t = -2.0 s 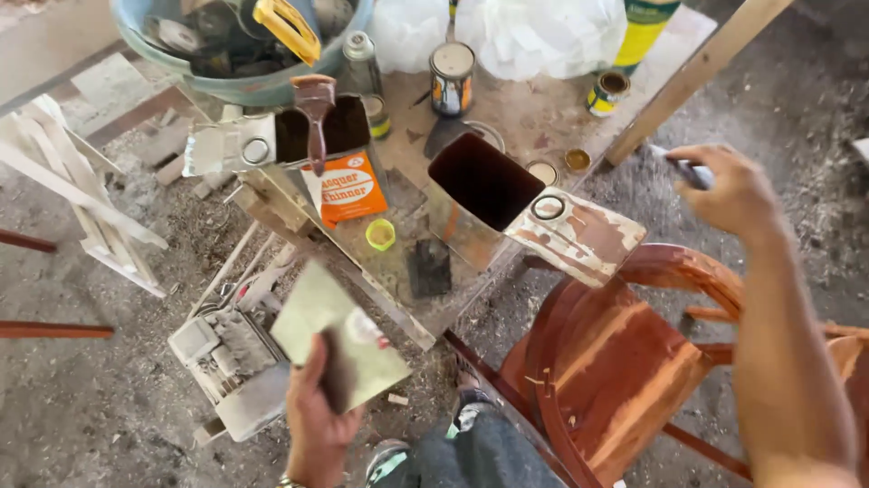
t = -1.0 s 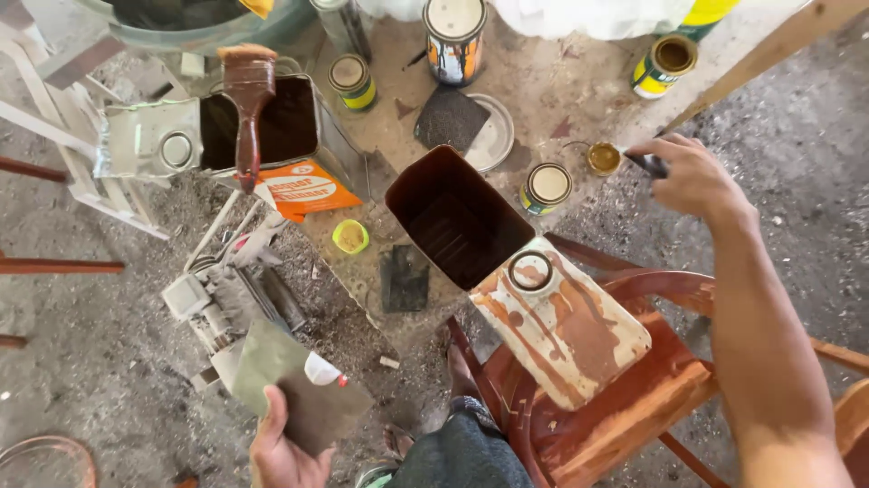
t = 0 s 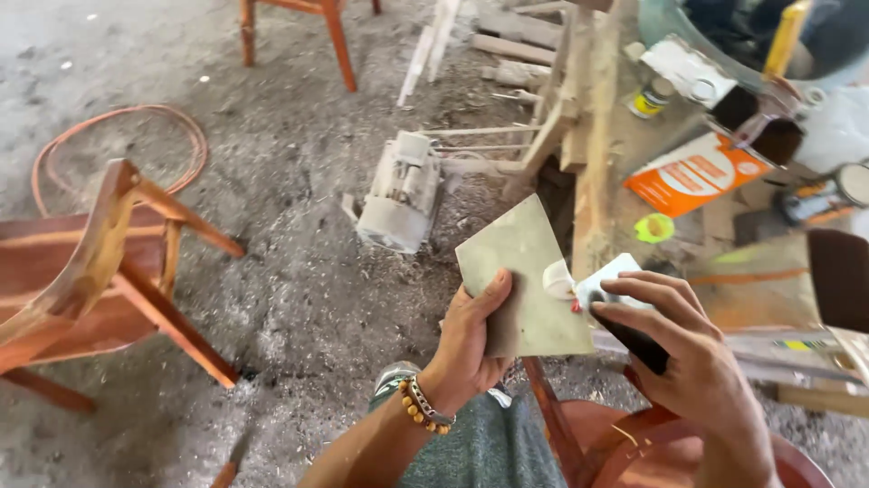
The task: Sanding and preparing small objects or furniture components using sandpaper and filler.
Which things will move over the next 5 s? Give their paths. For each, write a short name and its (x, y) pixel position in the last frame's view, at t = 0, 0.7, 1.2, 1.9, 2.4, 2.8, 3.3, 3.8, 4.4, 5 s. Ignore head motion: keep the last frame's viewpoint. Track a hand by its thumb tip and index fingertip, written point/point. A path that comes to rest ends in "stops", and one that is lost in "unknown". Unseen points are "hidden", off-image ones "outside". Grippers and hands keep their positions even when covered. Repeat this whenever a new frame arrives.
wide metal scraper with filler: (523, 281) (362, 255) (367, 287) (343, 292) (326, 277) (343, 297) (339, 277) (342, 285) (312, 303) (334, 291)
black-handled putty scraper: (619, 309) (477, 297) (445, 256) (409, 286) (387, 312) (398, 299) (387, 293) (391, 293) (380, 320) (386, 319)
left hand: (502, 274)/(517, 268) (359, 275)/(374, 282) (330, 277)/(344, 258) (299, 288)/(318, 264) (305, 308)/(314, 281) (295, 292)/(311, 273) (323, 300)/(337, 285) (331, 311)/(335, 279) (265, 309)/(278, 282) (323, 308)/(335, 302)
right hand: (627, 341)/(612, 299) (487, 349)/(438, 316) (463, 291)/(419, 266) (428, 303)/(395, 276) (405, 360)/(354, 334) (413, 322)/(382, 307) (416, 343)/(369, 320) (409, 326)/(365, 302) (394, 343)/(362, 334) (409, 353)/(357, 337)

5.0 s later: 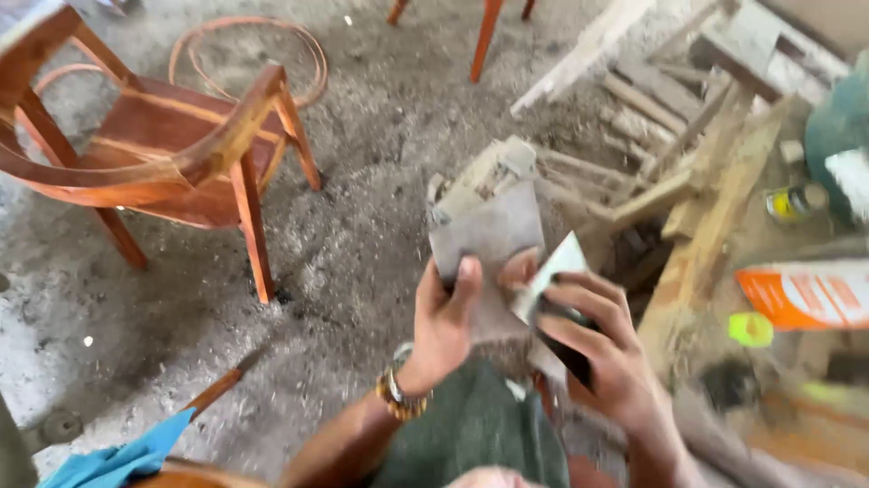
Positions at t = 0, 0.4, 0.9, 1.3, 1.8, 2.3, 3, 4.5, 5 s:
wide metal scraper with filler: (489, 260) (524, 269) (432, 218) (492, 267) (478, 258) (485, 302) (479, 249) (426, 100) outside
black-handled putty scraper: (559, 306) (576, 285) (543, 298) (608, 262) (546, 290) (542, 289) (518, 290) (487, 58) outside
left hand: (477, 271)/(482, 271) (498, 282)/(503, 266) (430, 246)/(435, 231) (461, 249)/(473, 234) (450, 256)/(461, 240) (485, 278)/(501, 278) (463, 266)/(473, 243) (402, 98)/(405, 98) outside
right hand: (556, 346)/(538, 312) (583, 321)/(561, 284) (538, 347)/(517, 310) (587, 301)/(570, 268) (540, 320)/(532, 294) (558, 307)/(547, 265) (516, 329)/(491, 294) (491, 85)/(466, 46) (439, 9)/outside

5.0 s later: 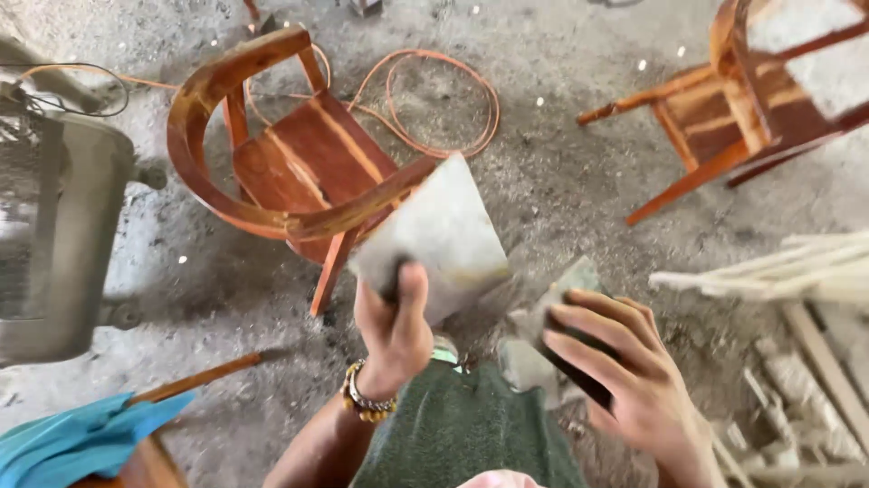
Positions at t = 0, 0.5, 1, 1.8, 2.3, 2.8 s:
wide metal scraper with filler: (434, 241) (522, 104) outside outside outside outside
black-handled putty scraper: (565, 325) (603, 100) outside outside outside outside
left hand: (441, 263)/(449, 238) (497, 91)/(506, 90) outside outside outside outside
right hand: (557, 366)/(537, 329) (607, 148)/(583, 86) (676, 20)/outside outside outside outside

